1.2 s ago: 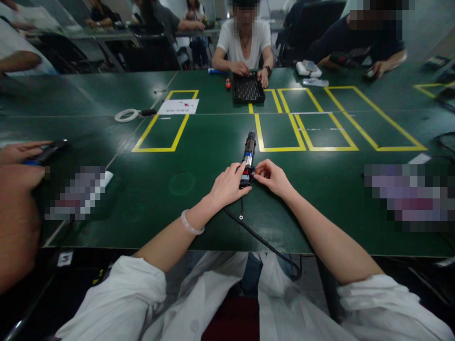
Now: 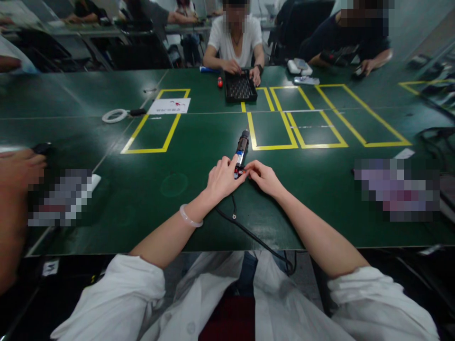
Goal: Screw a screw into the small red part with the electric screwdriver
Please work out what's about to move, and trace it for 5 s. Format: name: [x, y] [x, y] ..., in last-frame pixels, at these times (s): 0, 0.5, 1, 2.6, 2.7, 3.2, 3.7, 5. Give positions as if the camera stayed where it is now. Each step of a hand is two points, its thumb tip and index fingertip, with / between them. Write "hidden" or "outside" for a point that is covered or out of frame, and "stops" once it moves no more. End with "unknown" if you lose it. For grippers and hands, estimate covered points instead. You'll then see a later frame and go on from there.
black electric screwdriver with blue label: [241, 153] [207, 151] [148, 139] [139, 138] stops
small red part: [241, 171] hidden hidden [180, 144] [208, 156] [236, 180] [240, 176] [240, 177]
left hand: [246, 174]/[238, 156] [208, 172]/[201, 155] [153, 154]/[139, 148] [176, 141]/[179, 139] [205, 149]/[209, 150] [239, 173]/[243, 163] [239, 174]/[240, 176] [241, 182]/[239, 177]
right hand: [251, 173]/[246, 171] [249, 174]/[245, 174] [248, 175]/[244, 174] [246, 177]/[243, 176] [246, 176]/[243, 176] [240, 183]/[240, 178] stops

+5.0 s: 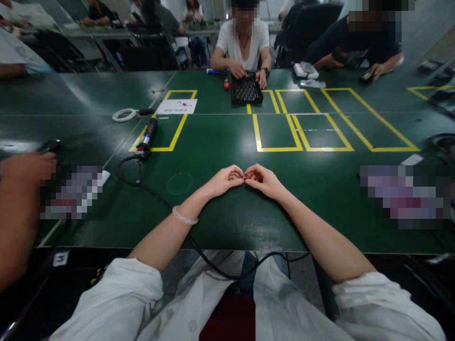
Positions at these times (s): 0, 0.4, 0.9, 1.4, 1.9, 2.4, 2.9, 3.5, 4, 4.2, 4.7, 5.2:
black electric screwdriver with blue label: [148, 136] [148, 136] [148, 136] [148, 136] [148, 136] [149, 136] [161, 137] [236, 153] [248, 159] [249, 158] [249, 155] [197, 144]
left hand: [246, 182]/[243, 177] [245, 182]/[243, 177] [245, 181]/[243, 177] [245, 180]/[243, 177] [230, 166]/[231, 163] [156, 155]/[142, 145] [173, 159]/[163, 145] [235, 178]/[233, 157] [244, 182]/[244, 161] [247, 182]/[244, 161] [246, 177]/[242, 159] [197, 162]/[190, 148]

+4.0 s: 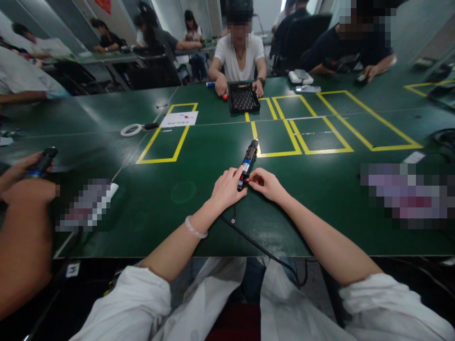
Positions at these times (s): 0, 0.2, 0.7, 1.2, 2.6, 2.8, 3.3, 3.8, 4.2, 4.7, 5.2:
black electric screwdriver with blue label: [247, 166] [248, 165] [247, 161] [199, 154] [151, 150] stops
small red part: [250, 182] [247, 181] [246, 180] hidden [239, 175] [246, 182] [242, 183] [243, 178] stops
left hand: [245, 188]/[245, 167] [248, 188]/[245, 167] [247, 182]/[243, 165] [200, 171]/[193, 157] [237, 169]/[239, 169] [250, 183]/[253, 173] [244, 179]/[246, 167] [245, 180]/[243, 175] stops
right hand: [250, 184]/[251, 182] [249, 183]/[249, 183] [249, 182]/[246, 181] [250, 182]/[248, 183] [250, 181]/[255, 185] [247, 186]/[247, 178] [241, 183]/[243, 180] [241, 175]/[245, 179] [242, 178]/[245, 177] [242, 180]/[245, 174] [242, 182]/[244, 177]

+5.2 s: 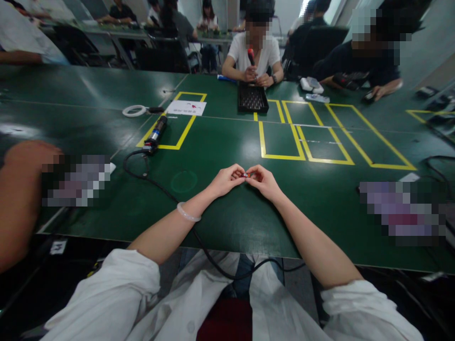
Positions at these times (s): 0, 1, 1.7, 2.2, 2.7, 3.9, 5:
black electric screwdriver with blue label: [156, 134] [156, 134] [156, 134] [156, 133] hidden [238, 168] [239, 168]
left hand: [246, 179]/[245, 176] [244, 176]/[246, 170] [207, 153]/[207, 145] [164, 149]/[147, 140] unknown

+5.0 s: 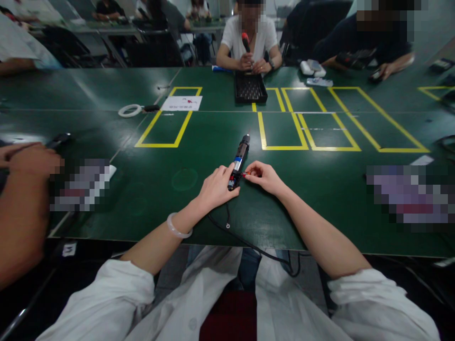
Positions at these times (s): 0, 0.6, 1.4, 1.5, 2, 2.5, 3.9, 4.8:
black electric screwdriver with blue label: [239, 162] [238, 162] [239, 163] [239, 163] [240, 163] [241, 163] [220, 149] [147, 126]
left hand: [237, 188]/[235, 165] [237, 188]/[234, 165] [238, 188]/[236, 165] [238, 188]/[236, 165] [238, 188]/[237, 165] [239, 188]/[237, 166] [218, 168]/[212, 150] [155, 144]/[142, 137]
right hand: [245, 177]/[247, 174] [245, 178]/[247, 174] [242, 182]/[243, 179] [242, 183]/[243, 183] [243, 183]/[240, 183] [242, 183]/[238, 183] [247, 176]/[245, 174] [247, 176]/[244, 177]

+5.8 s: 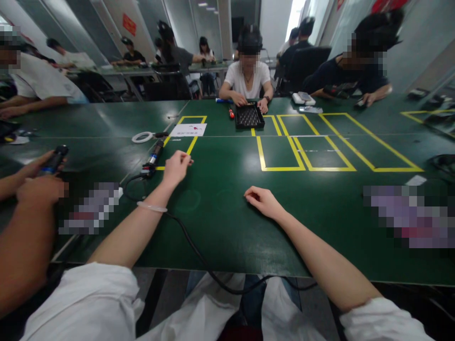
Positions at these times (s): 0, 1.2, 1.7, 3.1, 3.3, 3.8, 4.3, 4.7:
small red part: [191, 162] [248, 193] stops
left hand: [189, 157]/[190, 159] [249, 194]/[247, 194] [250, 197]/[246, 194] [249, 198]/[245, 193] [248, 195]/[245, 193] [247, 196]/[246, 193] [224, 175]/[225, 172] [162, 166]/[148, 157]

